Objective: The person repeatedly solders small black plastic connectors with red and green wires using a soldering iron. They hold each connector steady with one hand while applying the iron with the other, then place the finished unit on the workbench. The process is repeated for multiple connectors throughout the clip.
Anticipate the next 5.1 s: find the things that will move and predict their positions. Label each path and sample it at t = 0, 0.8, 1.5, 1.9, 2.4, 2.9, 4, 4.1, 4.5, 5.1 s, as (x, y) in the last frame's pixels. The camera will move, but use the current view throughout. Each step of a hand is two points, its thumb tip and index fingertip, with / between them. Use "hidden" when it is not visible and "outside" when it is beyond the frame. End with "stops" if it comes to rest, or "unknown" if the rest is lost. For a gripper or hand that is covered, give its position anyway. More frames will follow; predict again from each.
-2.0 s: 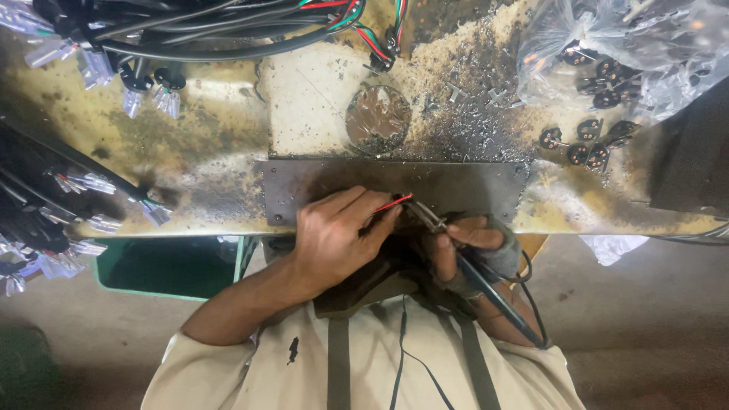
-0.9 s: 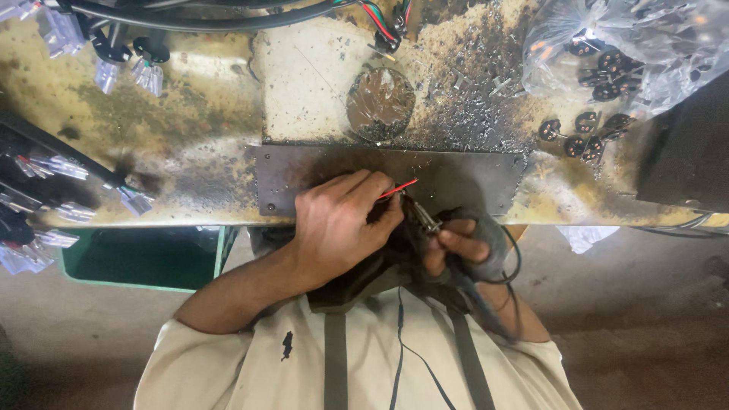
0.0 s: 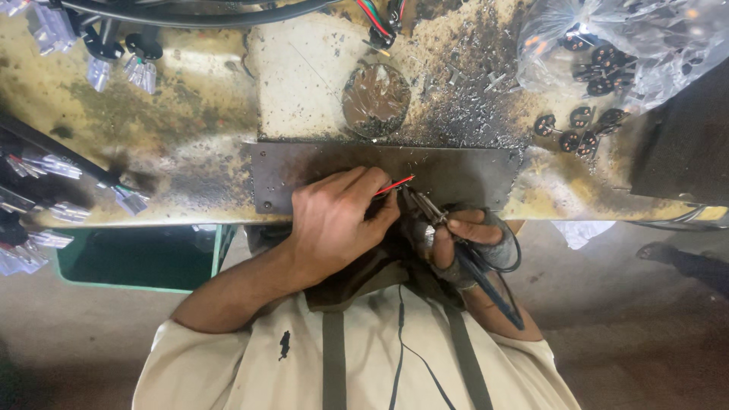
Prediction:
blue-handled soldering iron: (465, 255) (466, 227) (459, 200) (459, 202) (425, 212) (413, 218) (446, 259) (446, 258) (451, 253) (446, 263)
black cable with red and green wires: (385, 190) (388, 189) (393, 188) (359, 144) (354, 182) (352, 213) (359, 195) stops
small round black connector: (400, 190) (399, 187) (399, 185) (373, 154) (376, 181) (372, 182) (378, 183) stops
left hand: (392, 195)/(379, 191) (395, 197)/(382, 190) (390, 196)/(391, 181) (361, 147)/(353, 152) (365, 170)/(354, 179) (373, 210)/(370, 206) (378, 191)/(365, 188) (379, 191)/(365, 189) (380, 191)/(364, 191) (377, 190)/(359, 192)
right hand: (445, 220)/(449, 225) (420, 201)/(439, 195) (408, 181)/(421, 177) (408, 187)/(460, 176) (380, 203)/(408, 187) (392, 199)/(404, 189) (423, 225)/(439, 218) stops

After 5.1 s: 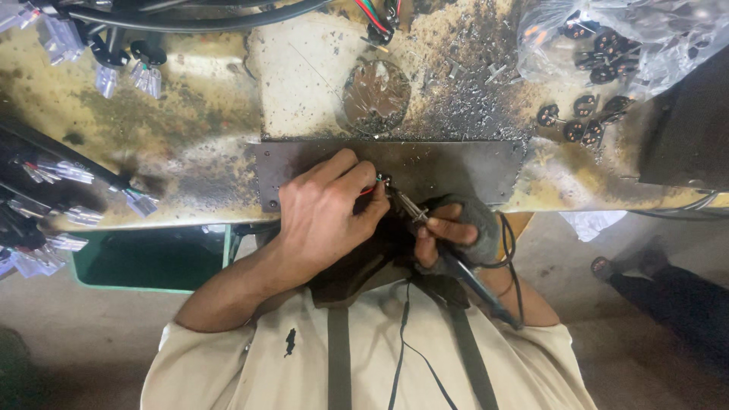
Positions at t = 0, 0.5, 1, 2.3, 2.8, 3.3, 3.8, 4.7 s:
blue-handled soldering iron: (452, 257) (460, 247) (459, 245) (485, 212) (519, 181) (444, 205) (438, 199) (426, 205)
small round black connector: hidden hidden hidden hidden (487, 153) (409, 177) (395, 169) (391, 173)
left hand: (382, 186)/(364, 189) (379, 185)/(362, 188) (379, 186)/(364, 187) (382, 182)/(365, 185) (381, 181)/(365, 183) (376, 187)/(363, 186) (249, 94)/(275, 30) outside
right hand: (434, 221)/(446, 216) (432, 219)/(445, 212) (429, 218)/(443, 215) (482, 179)/(473, 155) (465, 156)/(517, 132) (396, 175)/(441, 164) (389, 167)/(431, 150) (382, 173)/(426, 165)

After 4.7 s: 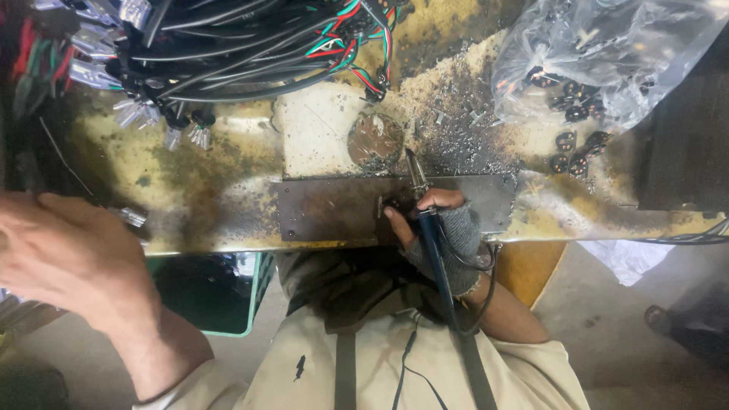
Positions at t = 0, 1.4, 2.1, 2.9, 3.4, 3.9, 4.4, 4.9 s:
blue-handled soldering iron: (432, 237) (461, 224) (462, 233) (444, 254) (443, 289) (445, 285) (462, 291) (462, 288)
black cable with red and green wires: hidden (407, 238) (383, 218) (371, 215) (379, 223) (382, 220) stops
left hand: (56, 218)/(37, 203) (392, 237)/(392, 226) (383, 215)/(380, 207) (382, 215)/(374, 212) (386, 224)/(381, 219) (392, 224)/(379, 218) stops
right hand: (390, 209)/(429, 200) (414, 222)/(452, 193) (411, 218)/(421, 217) (413, 242)/(449, 215) (438, 257)/(444, 265) (426, 252)/(439, 252) (453, 254)/(464, 255) (448, 246)/(452, 254)

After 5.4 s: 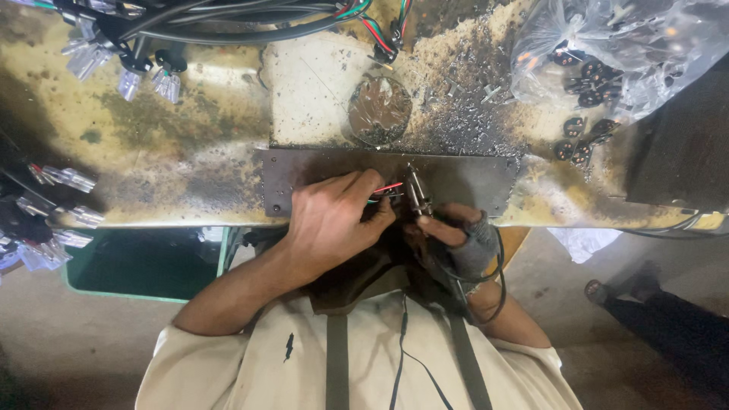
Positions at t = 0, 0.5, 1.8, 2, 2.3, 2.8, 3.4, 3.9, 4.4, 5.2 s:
blue-handled soldering iron: (437, 245) (428, 253) (437, 225) (440, 232) (409, 228) (415, 232) (438, 251) (446, 261) (452, 256) (446, 263)
black cable with red and green wires: (378, 194) (380, 192) (343, 155) (348, 184) (363, 189) (344, 206) (357, 203) (361, 198) stops
small round black connector: (394, 194) (394, 194) (381, 161) (389, 196) (379, 190) stops
left hand: (386, 202)/(373, 192) (386, 199)/(375, 185) (359, 141)/(346, 149) (368, 167)/(356, 170) (360, 190)/(351, 197) (363, 208)/(358, 203) (370, 195)/(357, 196) stops
right hand: (416, 231)/(427, 223) (414, 245)/(408, 232) (389, 196)/(427, 188) (390, 213)/(431, 194) (368, 206)/(396, 197) (379, 216)/(405, 201) (405, 217)/(413, 218) (413, 234)/(425, 233) (419, 220)/(420, 222) (417, 232)/(427, 232)

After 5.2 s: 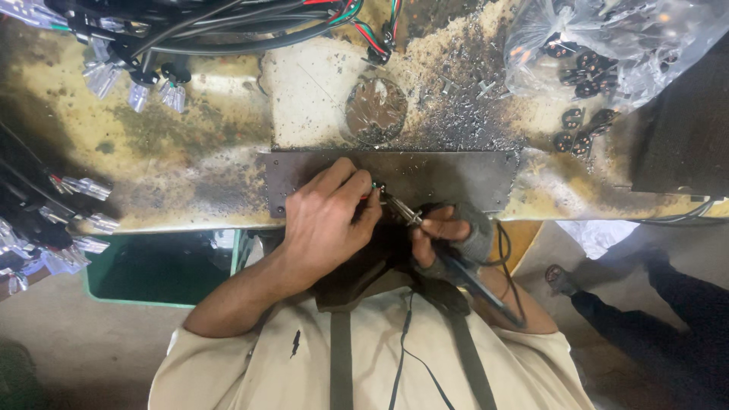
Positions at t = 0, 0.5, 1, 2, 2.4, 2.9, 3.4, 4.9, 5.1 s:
blue-handled soldering iron: (451, 260) (456, 255) (562, 126) (457, 221) (510, 188) (465, 214) (442, 198) (431, 210) (423, 207)
black cable with red and green wires: (366, 197) (365, 201) (362, 198) (364, 199) (368, 196) (362, 198) (363, 198) (359, 191) (302, 212)
small round black connector: hidden hidden hidden hidden (465, 156) (424, 171) hidden (399, 181) (399, 180)
left hand: (375, 193)/(362, 196) (375, 196)/(361, 197) (375, 192)/(361, 194) (375, 192)/(361, 195) (377, 190)/(363, 192) (374, 191)/(359, 195) (375, 191)/(360, 193) (370, 192)/(352, 186) (324, 206)/(313, 186)
right hand: (421, 229)/(431, 229) (420, 231)/(435, 226) (562, 88)/(574, 82) (453, 189)/(444, 161) (465, 169)/(500, 135) (422, 189)/(459, 169) (434, 167)/(436, 159) (389, 187)/(429, 171) (387, 186)/(424, 171)

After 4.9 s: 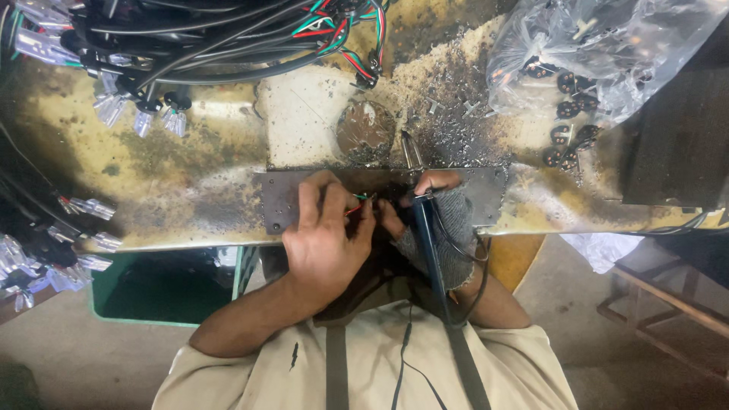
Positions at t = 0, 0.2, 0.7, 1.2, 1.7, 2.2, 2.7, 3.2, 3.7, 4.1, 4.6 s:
blue-handled soldering iron: (425, 225) (418, 222) (417, 223) (428, 226) (455, 216) (449, 222) (459, 220) (455, 224) (426, 232) (442, 248) (437, 274)
black cable with red and green wires: (354, 207) (298, 229) hidden hidden hidden hidden hidden hidden hidden hidden hidden
black cable with red and green wires: hidden hidden hidden hidden (396, 213) (385, 212) (378, 219) (368, 222) (345, 166) (362, 215) (368, 211)
left hand: (365, 209)/(347, 203) (318, 223)/(308, 204) (38, 191)/outside (21, 195)/outside (387, 233)/(377, 222) (379, 216)/(378, 229) (388, 219)/(381, 211) (384, 217)/(377, 210) (354, 170)/(342, 169) (372, 212)/(366, 205) (378, 207)/(367, 205)
right hand: (384, 203)/(422, 187) (382, 202)/(417, 187) (375, 200)/(412, 187) (394, 201)/(420, 188) (408, 207)/(451, 191) (400, 206)/(423, 194) (403, 212)/(438, 195) (401, 210)/(418, 206) (393, 215)/(419, 203) (406, 227)/(431, 208) (420, 242)/(434, 241)

